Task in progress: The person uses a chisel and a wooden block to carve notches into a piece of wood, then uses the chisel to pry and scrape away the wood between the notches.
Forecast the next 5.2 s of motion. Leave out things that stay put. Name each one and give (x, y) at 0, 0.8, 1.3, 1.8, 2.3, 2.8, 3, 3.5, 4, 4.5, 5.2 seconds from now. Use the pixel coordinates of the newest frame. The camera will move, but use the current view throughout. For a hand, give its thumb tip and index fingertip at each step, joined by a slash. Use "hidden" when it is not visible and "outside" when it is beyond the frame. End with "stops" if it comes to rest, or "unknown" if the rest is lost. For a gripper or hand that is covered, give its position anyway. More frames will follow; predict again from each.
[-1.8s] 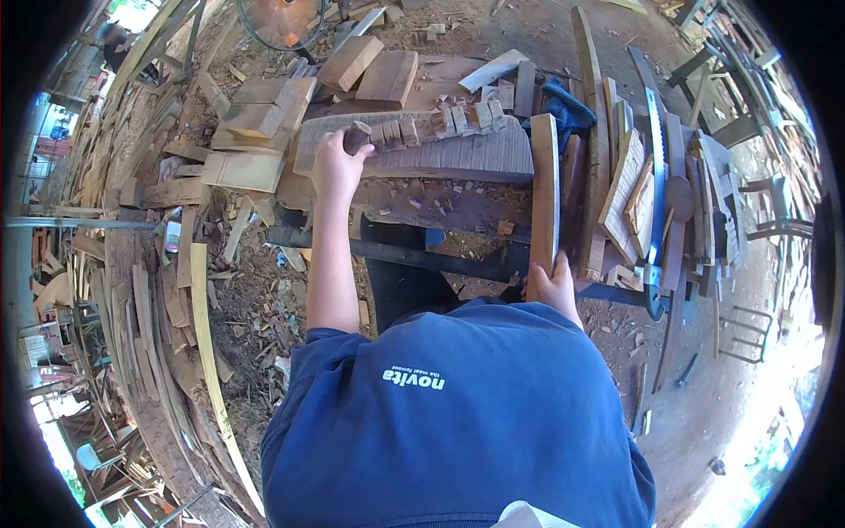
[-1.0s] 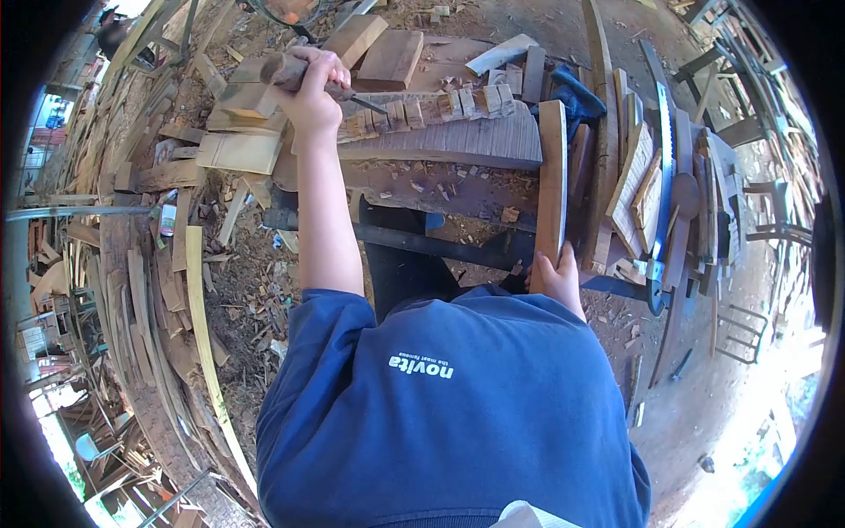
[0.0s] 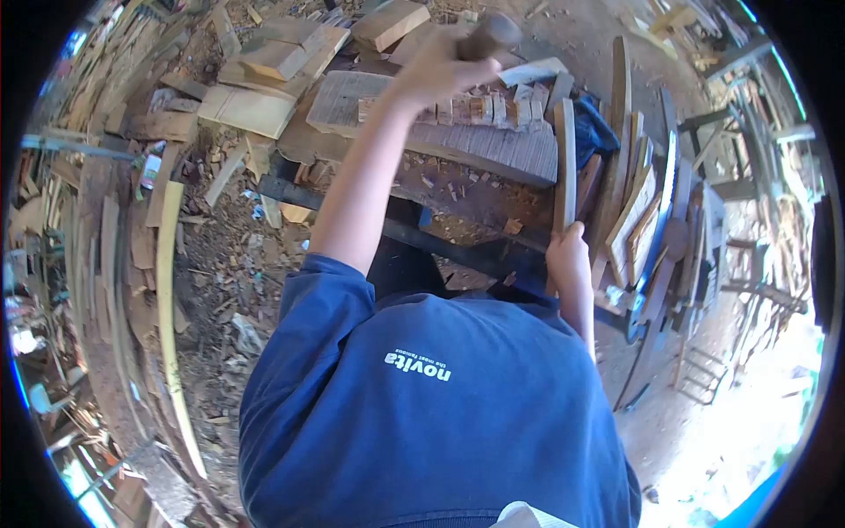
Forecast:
wood-handled chisel: (471, 50) (451, 72) (486, 98) (464, 92) (488, 100) (520, 138) (511, 148) (499, 165) (501, 117) (467, 83) (510, 107)
notched piece of wood: (456, 111) (444, 108) (443, 114) (445, 117) (449, 115) (445, 116) (447, 116) (450, 119) (444, 118) (445, 119) (433, 121)
left hand: (498, 71)/(495, 62) (384, 82)/(381, 90) (392, 98)/(385, 108) (389, 98)/(387, 107) (384, 103)/(390, 107) (383, 105)/(389, 109) (384, 106)/(391, 109) (418, 117)/(410, 101) (404, 104)/(406, 101) (386, 101)/(385, 105) (373, 106)/(380, 106)
right hand: (557, 231)/(571, 231) (491, 69)/(487, 40) (524, 95)/(521, 66) (498, 87)/(494, 59) (521, 102)/(513, 73) (545, 155)/(549, 134) (536, 159)/(540, 154) (527, 169)/(526, 188) (533, 131)/(542, 112) (497, 75)/(499, 53) (539, 108)/(545, 92)

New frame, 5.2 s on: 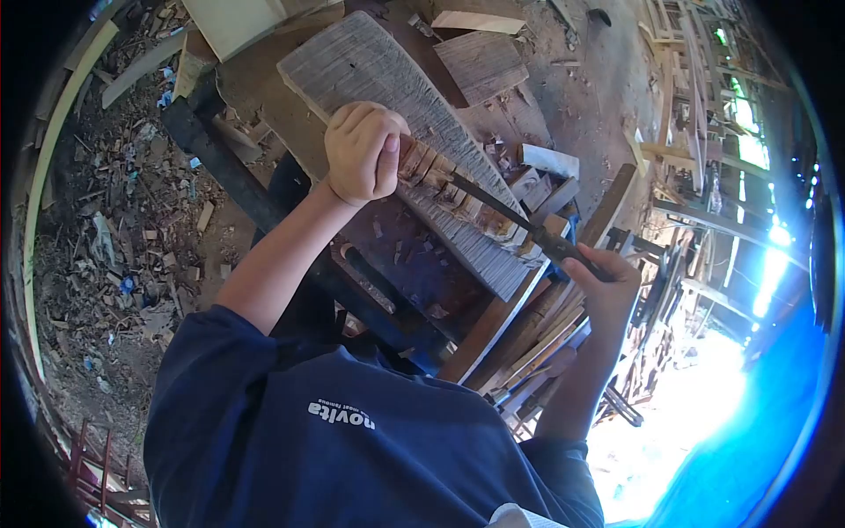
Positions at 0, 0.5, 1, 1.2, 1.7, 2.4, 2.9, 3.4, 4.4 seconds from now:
wood-handled chisel: (533, 231) (470, 223) (547, 222) (560, 200) (563, 189) (559, 177) (556, 194) (544, 201) (559, 197)
notched piece of wood: (440, 178) (469, 183) (449, 175) (453, 178) (447, 174) (441, 168) (452, 171) (457, 173) (460, 177)
right hand: (562, 265)/(577, 247) (495, 267)/(503, 255) (586, 266)/(603, 245) (612, 231)/(624, 204) (622, 214)/(632, 194) (612, 200)/(625, 177) (601, 221)/(610, 203) (579, 227)/(586, 210) (611, 241)/(625, 206)

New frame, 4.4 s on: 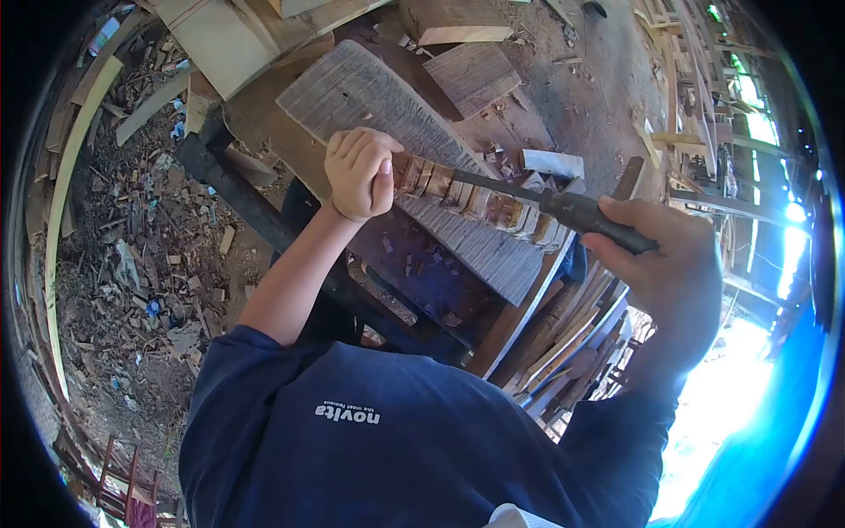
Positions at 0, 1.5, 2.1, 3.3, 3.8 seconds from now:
wood-handled chisel: (545, 202) (514, 258) (522, 253) (546, 293) (560, 265)
notched piece of wood: (453, 191) (478, 212) (503, 181) (492, 218) (469, 201)
left hand: (388, 156)/(389, 156) (449, 178)/(442, 155) (460, 150)/(440, 155) (445, 127)/(459, 89) (422, 132)/(424, 109)
right hand: (600, 240)/(613, 203) (542, 300)/(545, 288) (540, 298)/(549, 283) (567, 333)/(572, 314) (588, 307)/(597, 280)

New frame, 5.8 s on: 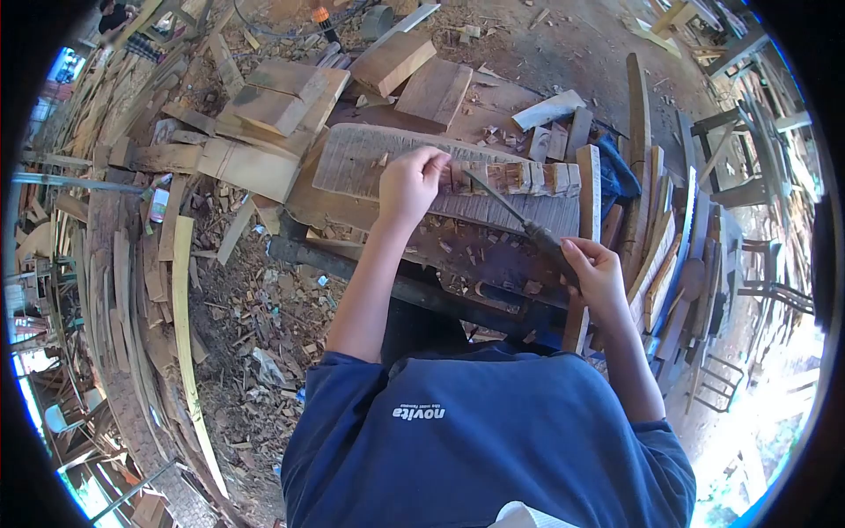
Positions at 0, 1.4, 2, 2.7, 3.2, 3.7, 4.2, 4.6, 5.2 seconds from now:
wood-handled chisel: (526, 224) (579, 267) (573, 244) (571, 253) (530, 245) (573, 251) (557, 244) (567, 246) (557, 272)
notched piece of wood: (488, 178) (471, 188) (464, 184) (466, 185) (464, 183) stops
left hand: (439, 155)/(438, 154) (503, 226)/(489, 227) (461, 141)/(446, 156) stops
right hand: (565, 242)/(557, 246) (609, 295)/(614, 277) (599, 256)/(609, 235) (594, 276)/(604, 267) (560, 269)/(567, 256) (607, 268)/(618, 265) (572, 273)/(611, 272) (585, 272)/(608, 259) (579, 281)/(568, 310)

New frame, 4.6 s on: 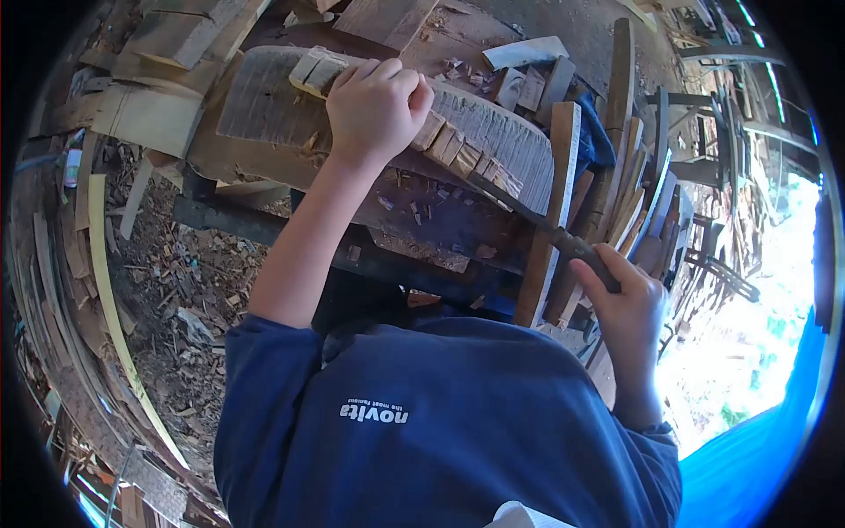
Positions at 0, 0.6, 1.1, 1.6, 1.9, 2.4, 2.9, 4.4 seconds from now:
wood-handled chisel: (552, 231) (524, 246) (519, 242) (551, 245) (574, 219) (577, 161) (553, 209) (575, 165)
left hand: (417, 80)/(404, 94) (418, 78)/(404, 90) (467, 163)/(463, 156) (450, 108)/(443, 100) (441, 113)/(440, 115) (439, 109)/(433, 111) (436, 106)/(431, 110) (432, 108)/(431, 111)
right hand: (573, 269)/(598, 254) (549, 261)/(532, 290) (537, 293)/(533, 273) (579, 290)/(586, 262) (617, 258)/(618, 227) (636, 175)/(622, 155) (594, 222)/(584, 216) (632, 176)/(629, 157)

